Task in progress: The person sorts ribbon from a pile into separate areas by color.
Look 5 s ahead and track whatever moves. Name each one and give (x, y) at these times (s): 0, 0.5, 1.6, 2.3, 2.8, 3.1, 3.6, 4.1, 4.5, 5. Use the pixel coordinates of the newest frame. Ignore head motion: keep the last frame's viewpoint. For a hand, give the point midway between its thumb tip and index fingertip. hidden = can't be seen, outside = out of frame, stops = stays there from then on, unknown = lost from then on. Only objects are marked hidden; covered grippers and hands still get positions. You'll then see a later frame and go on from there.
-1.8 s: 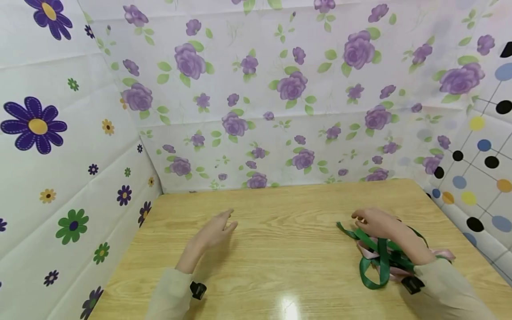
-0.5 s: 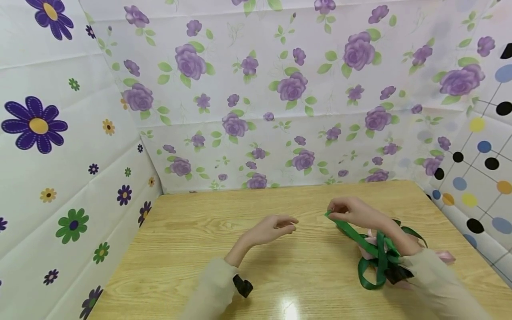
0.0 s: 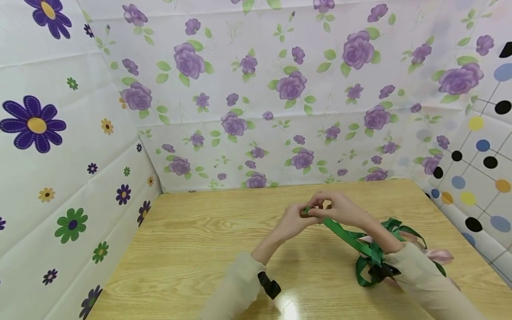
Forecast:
light green ribbon: (349, 237) (336, 228) (294, 193) (279, 182) (268, 188) (262, 193) (261, 213) (268, 211) (273, 190) (260, 192)
left hand: (316, 213) (295, 199) (231, 172) (194, 156) (181, 155) (177, 158) (212, 148) (231, 142) (200, 149) (180, 173)
right hand: (305, 209) (316, 217) (330, 205) (335, 201) (327, 207) (316, 216) (297, 232) (267, 215) (292, 205) (322, 207)

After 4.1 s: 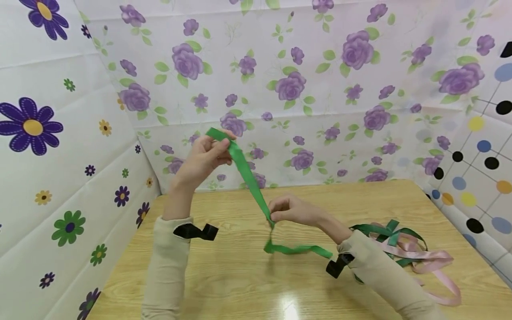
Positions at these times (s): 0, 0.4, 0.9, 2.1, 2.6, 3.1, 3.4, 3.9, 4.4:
light green ribbon: hidden (267, 190) (259, 190) (274, 204) (275, 205) (278, 209) stops
left hand: (229, 144) (199, 150) (178, 174) (189, 202) (188, 201) (202, 196) (211, 197) (221, 200) (239, 207)
right hand: (266, 217) (291, 207) (322, 208) (356, 193) (360, 191) (347, 194) (342, 203) (341, 220) (342, 226)

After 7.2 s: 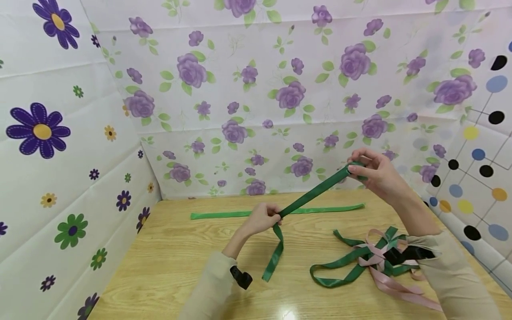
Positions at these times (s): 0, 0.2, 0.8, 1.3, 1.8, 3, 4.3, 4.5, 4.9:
dark green ribbon: (304, 199) (303, 196) (296, 200) (286, 208) (283, 213) stops
left hand: (278, 217) (266, 218) (235, 218) (223, 216) (215, 215) (212, 217) (211, 211) (215, 209) (226, 210)
right hand: (347, 165) (356, 161) (357, 173) (349, 194) (347, 206) (348, 208) (347, 202) (344, 202) (339, 206)

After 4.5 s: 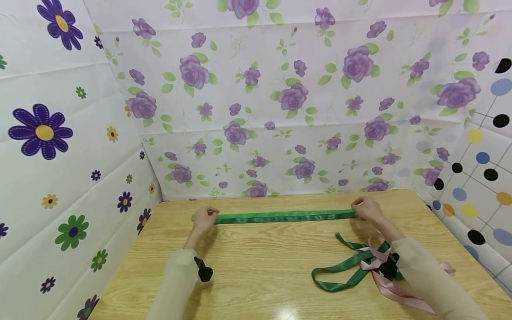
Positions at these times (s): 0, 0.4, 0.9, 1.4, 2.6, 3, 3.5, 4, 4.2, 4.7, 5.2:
dark green ribbon: (314, 277) (314, 277) (314, 277) (314, 277) (315, 277) (312, 277) (314, 263) (307, 242) (307, 244) (300, 234) (282, 213)
left hand: (216, 211) (227, 212) (243, 217) (256, 226) (290, 246) (305, 247) (314, 238) (299, 229) (301, 227) (298, 225) (287, 214)
right hand: (346, 204) (341, 209) (336, 218) (331, 230) (336, 264) (324, 258) (312, 236) (315, 222) (305, 219) (308, 213) (332, 186)

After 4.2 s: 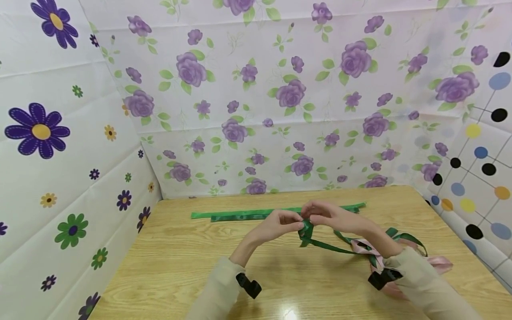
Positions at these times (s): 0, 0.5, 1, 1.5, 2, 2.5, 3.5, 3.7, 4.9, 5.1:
dark green ribbon: (306, 240) (298, 231) (281, 212) (282, 199) (284, 204) (284, 212) (280, 218) stops
left hand: (299, 224) (296, 222) (284, 211) (273, 202) (264, 206) (249, 221) (225, 228) (223, 228) (210, 222) (210, 220)
right hand: (303, 216) (306, 210) (329, 183) (336, 179) (332, 198) (343, 198) (347, 204) (349, 206) (351, 212) (352, 211)

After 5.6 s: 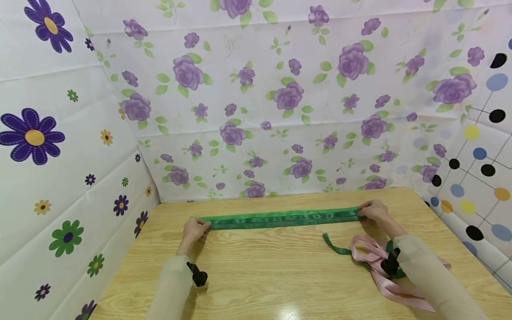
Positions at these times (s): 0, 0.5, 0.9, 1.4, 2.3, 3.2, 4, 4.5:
dark green ribbon: (390, 247) (390, 247) (390, 247) (390, 247) (394, 242) (373, 260) (357, 256) (339, 244)
left hand: (207, 223) (203, 214) (214, 211) (235, 216) (261, 227) (301, 229) (284, 227) (260, 216)
right hand: (352, 210) (351, 203) (350, 200) (339, 211) (331, 247) (318, 242) (311, 229) (318, 233)

